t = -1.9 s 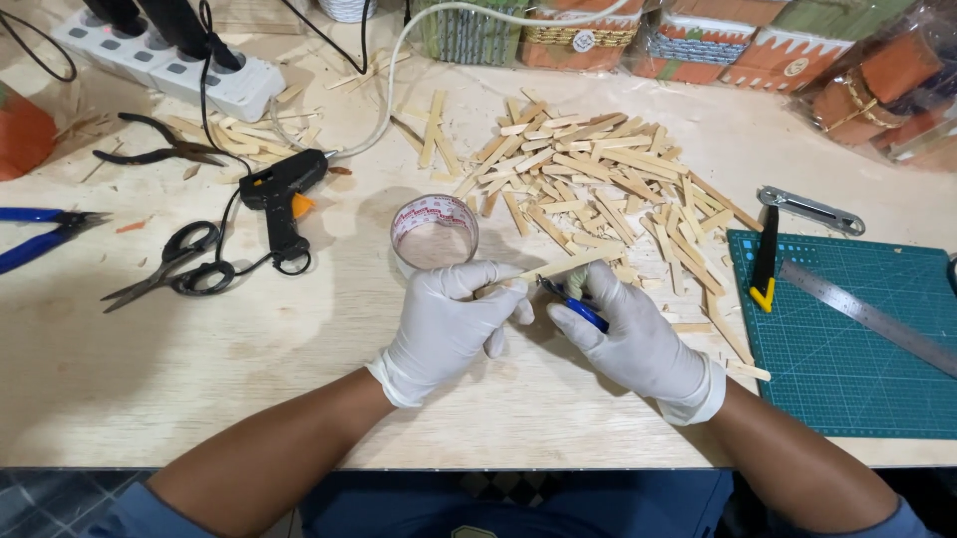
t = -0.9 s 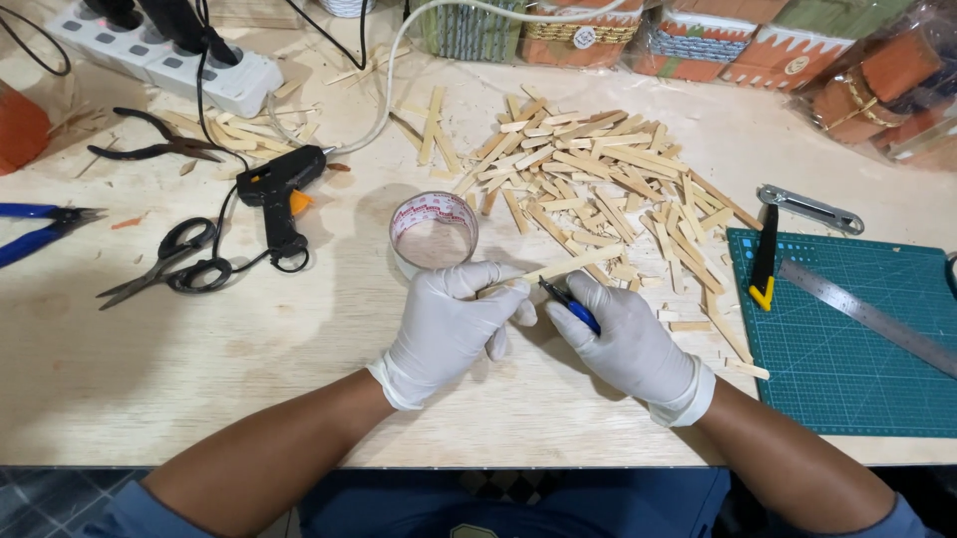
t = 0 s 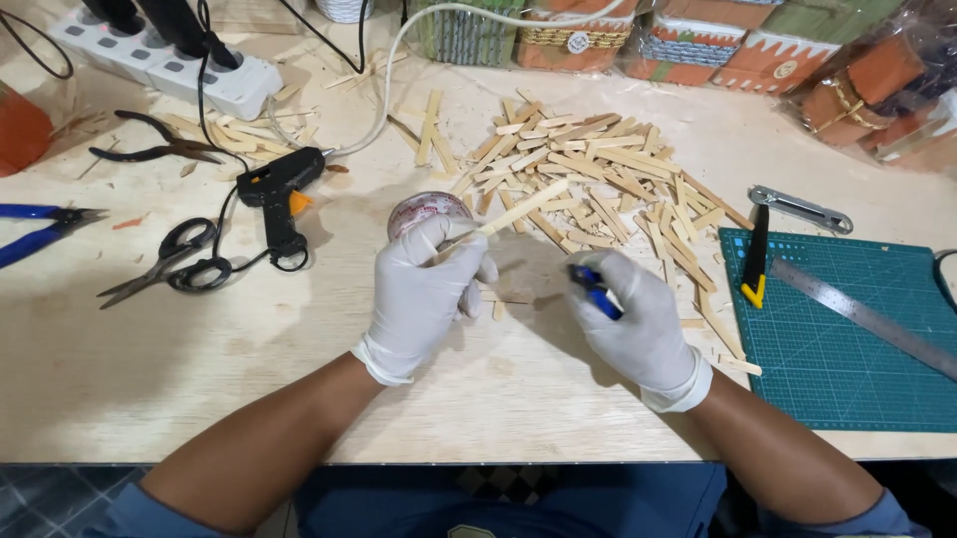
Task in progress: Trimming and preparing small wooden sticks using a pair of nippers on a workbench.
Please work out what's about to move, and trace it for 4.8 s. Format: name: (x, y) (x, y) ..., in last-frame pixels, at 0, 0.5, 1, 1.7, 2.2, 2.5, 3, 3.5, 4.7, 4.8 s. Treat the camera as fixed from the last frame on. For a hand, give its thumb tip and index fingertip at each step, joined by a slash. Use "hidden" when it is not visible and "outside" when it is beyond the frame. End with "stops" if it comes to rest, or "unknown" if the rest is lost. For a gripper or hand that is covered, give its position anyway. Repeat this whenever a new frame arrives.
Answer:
blue-handled nippers: (595, 290) (592, 297) (574, 295) (575, 297) (575, 301) (573, 301) stops
long wooden stick: (517, 211) (525, 279) (531, 239) (549, 246) (552, 253) (553, 253) (554, 256) (556, 259) (548, 247) (552, 248)
left hand: (482, 240)/(488, 240) (529, 285)/(528, 271) (516, 277)/(516, 264) (516, 263)/(516, 252) (511, 273)/(516, 261) (514, 276)/(519, 265) (519, 273)/(526, 263) (520, 280)/(525, 270) (510, 266)/(518, 258) (514, 265)/(522, 257)
right hand: (569, 283)/(569, 266) (547, 307)/(556, 295) (533, 308)/(533, 300) (559, 305)/(575, 304) (559, 307)/(576, 304) (555, 306)/(575, 294) (547, 301)/(552, 295) (539, 301)/(553, 301) (547, 316)/(572, 298) (549, 314)/(574, 299)

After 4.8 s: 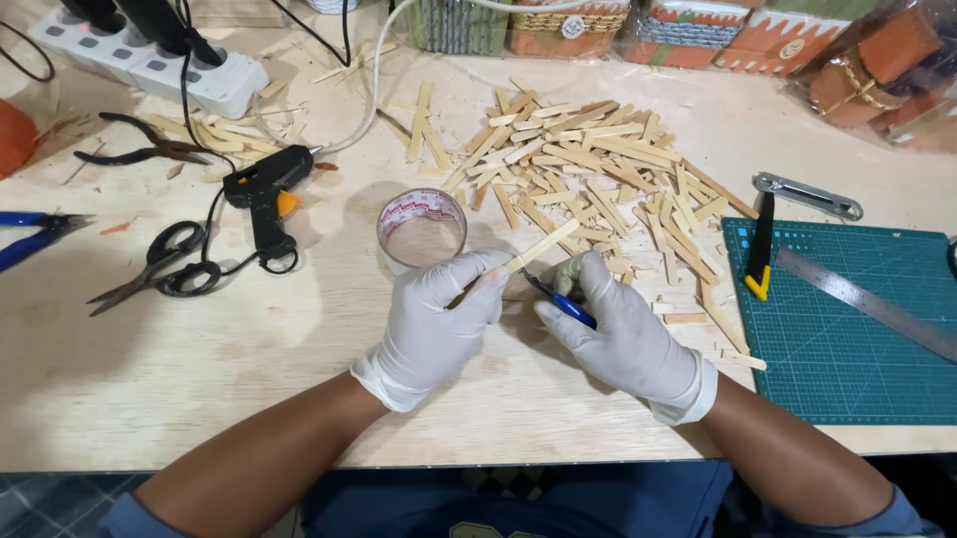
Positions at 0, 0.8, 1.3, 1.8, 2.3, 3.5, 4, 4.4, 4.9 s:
long wooden stick: (541, 245) (545, 253) (546, 261) (553, 268) (546, 255) (549, 261) (554, 270) (557, 272) (541, 249)
left hand: (502, 264)/(511, 255) (508, 268)/(515, 285) (510, 279)/(520, 286) (514, 285)/(521, 304) (506, 273)/(516, 283) (513, 282)/(517, 271) (518, 291)/(524, 281) (517, 292)/(523, 282) (504, 268)/(512, 280)
right hand: (543, 311)/(568, 295) (546, 303)/(558, 285) (532, 303)/(561, 311) (539, 304)/(555, 306) (538, 306)/(568, 291) (527, 304)/(541, 303) (531, 312)/(560, 309) (534, 308)/(563, 315) (529, 298)/(538, 270)

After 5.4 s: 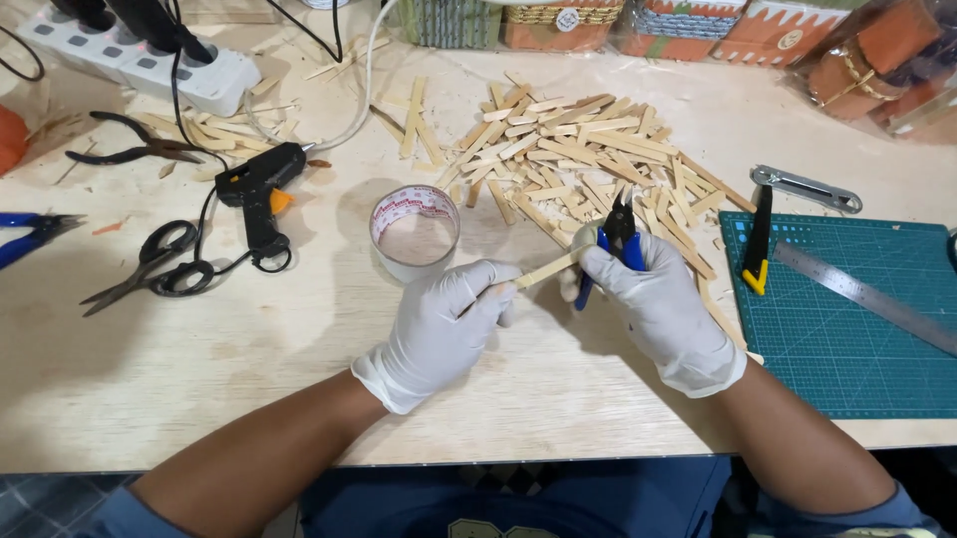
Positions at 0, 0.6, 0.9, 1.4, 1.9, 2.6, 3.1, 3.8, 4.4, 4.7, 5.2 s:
blue-handled nippers: (618, 239) (633, 293) (586, 324) (612, 239) (542, 292) (569, 279) (609, 247) (600, 249) (641, 222) (636, 218) (636, 216)
long wooden stick: (547, 271) (555, 279) (544, 287) (552, 269) hidden hidden (538, 271) (530, 262) (566, 220) (565, 220) (571, 208)
short wooden stick piece: hidden hidden hidden (498, 273) (478, 268) (530, 287) (524, 293) (516, 303) (516, 303) (522, 296) (533, 284)
left hand: (511, 281)/(520, 279) (518, 296)/(520, 296) (511, 283)/(519, 286) (490, 274)/(502, 279) (471, 264)/(484, 266) (524, 295)/(536, 291) (514, 268)/(529, 292) (512, 272)/(513, 269) (540, 323)/(507, 264) (524, 312)/(500, 306) (524, 276)/(522, 272)
right hand: (567, 249)/(568, 253) (558, 284)/(581, 280) (555, 312)/(560, 303) (562, 252)/(565, 252) (517, 301)/(518, 277) (522, 296)/(533, 267) (551, 260)/(563, 246) (548, 263)/(562, 245) (587, 238)/(595, 225) (592, 233)/(593, 225) (590, 232)/(596, 233)

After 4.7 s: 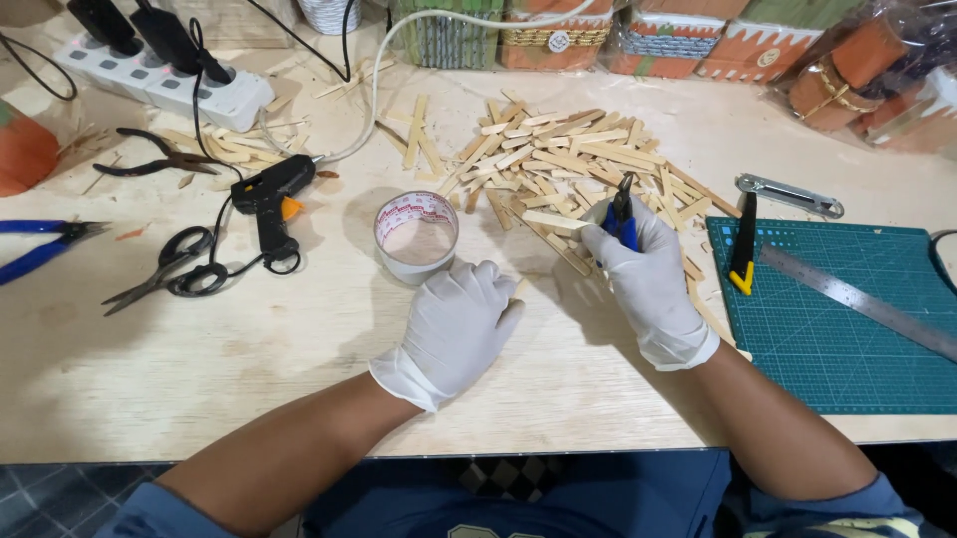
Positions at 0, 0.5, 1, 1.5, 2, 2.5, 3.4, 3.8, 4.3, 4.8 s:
blue-handled nippers: (621, 217) (620, 215) (601, 224) (596, 225) (581, 245) (567, 261) (581, 293) (585, 322) (561, 338) (582, 265)
long wooden stick: (555, 220) (561, 209) (542, 226) (538, 231) (517, 245) (513, 254) (520, 286) (521, 295) (523, 306) (496, 238)
short wooden stick piece: (513, 286) (523, 275) (512, 266) (511, 278) (485, 232) (493, 247) hidden hidden hidden hidden
left hand: (518, 309)/(495, 303) (516, 270)/(514, 266) (512, 289)/(512, 273) (513, 287)/(513, 277) (503, 258)/(503, 246) (511, 266)/(517, 266) (522, 288)/(523, 273) (512, 283)/(534, 277) (522, 317)/(523, 325) (488, 253)/(497, 252)
right hand: (580, 231)/(581, 223) (579, 231)/(584, 232) (559, 238)/(562, 243) (562, 242)/(563, 242) (539, 265)/(548, 264) (520, 280)/(531, 286) (531, 295)/(541, 278) (546, 293)/(547, 295) (552, 303)/(546, 296) (551, 269)/(556, 267)

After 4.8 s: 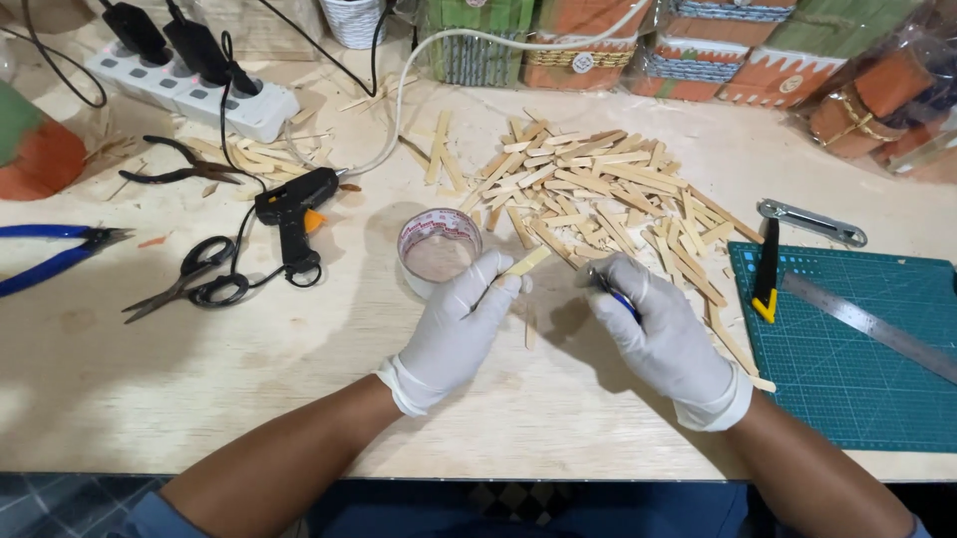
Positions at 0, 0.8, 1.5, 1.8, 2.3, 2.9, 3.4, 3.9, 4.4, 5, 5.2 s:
blue-handled nippers: (615, 294) (584, 313) (581, 320) (588, 310) (588, 319) stops
long wooden stick: (526, 263) (539, 283) (534, 279) (530, 276) (538, 281) (540, 281) (539, 283) (542, 284) (543, 285) (551, 293) (550, 295)
left hand: (518, 278)/(526, 276) (523, 294)/(526, 302) (521, 291)/(524, 304) (516, 288)/(521, 300) (523, 290)/(531, 301) (531, 284)/(540, 299) (525, 290)/(535, 307) (528, 291)/(541, 302) (529, 297)/(544, 301) (536, 306)/(546, 306) (536, 308)/(547, 304)
right hand: (584, 298)/(587, 295) (564, 318)/(574, 304) (559, 328)/(583, 304) (570, 321)/(588, 322) (565, 328)/(589, 327) (560, 317)/(561, 315) (561, 314)/(551, 323) (557, 319)/(560, 322) (560, 319)/(570, 328) (556, 319)/(579, 330) (556, 319)/(580, 331)

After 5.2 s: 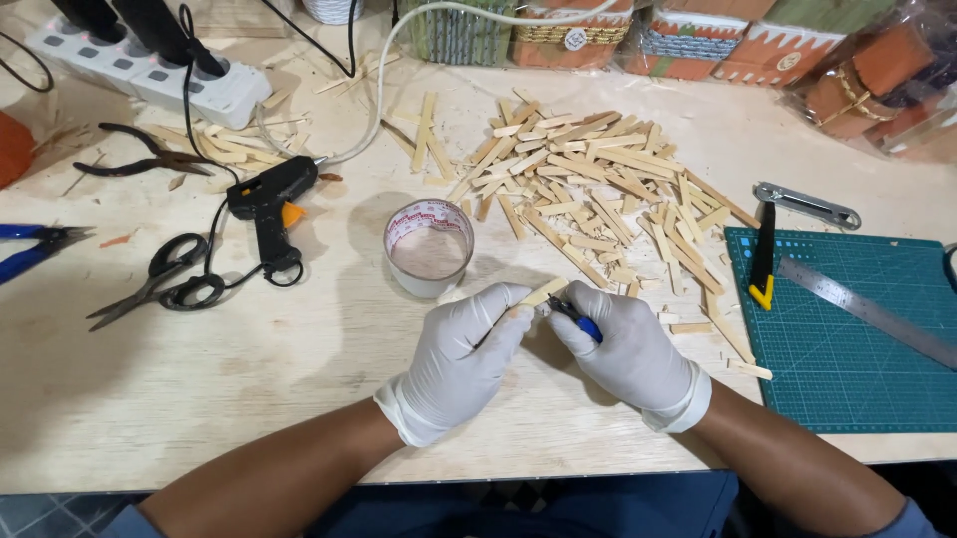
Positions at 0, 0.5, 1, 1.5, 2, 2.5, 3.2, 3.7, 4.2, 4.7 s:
blue-handled nippers: (577, 318) (609, 280) (655, 233) (644, 245) (599, 296) (577, 313) stops
long wooden stick: (544, 293) (525, 269) (578, 260) (567, 277) (522, 270) (527, 274) (530, 283) stops
short wooden stick piece: hidden hidden (528, 312) (525, 292) hidden hidden hidden hidden hidden hidden
left hand: (530, 307)/(541, 303) (512, 278)/(522, 293) (519, 322)/(504, 337) (539, 307)/(526, 269) (510, 278)/(520, 282) (510, 285)/(511, 291) (518, 293)/(526, 296) (519, 292)/(527, 309) (520, 294)/(520, 316) (520, 291)/(526, 309)
right hand: (549, 314)/(575, 324) (565, 284)/(562, 285) (613, 242)/(613, 242) (596, 253)/(599, 254) (572, 306)/(600, 279) (551, 324)/(573, 292) (548, 318)/(552, 298) (552, 316)/(548, 305) (549, 322)/(546, 310) (551, 314)/(551, 312)

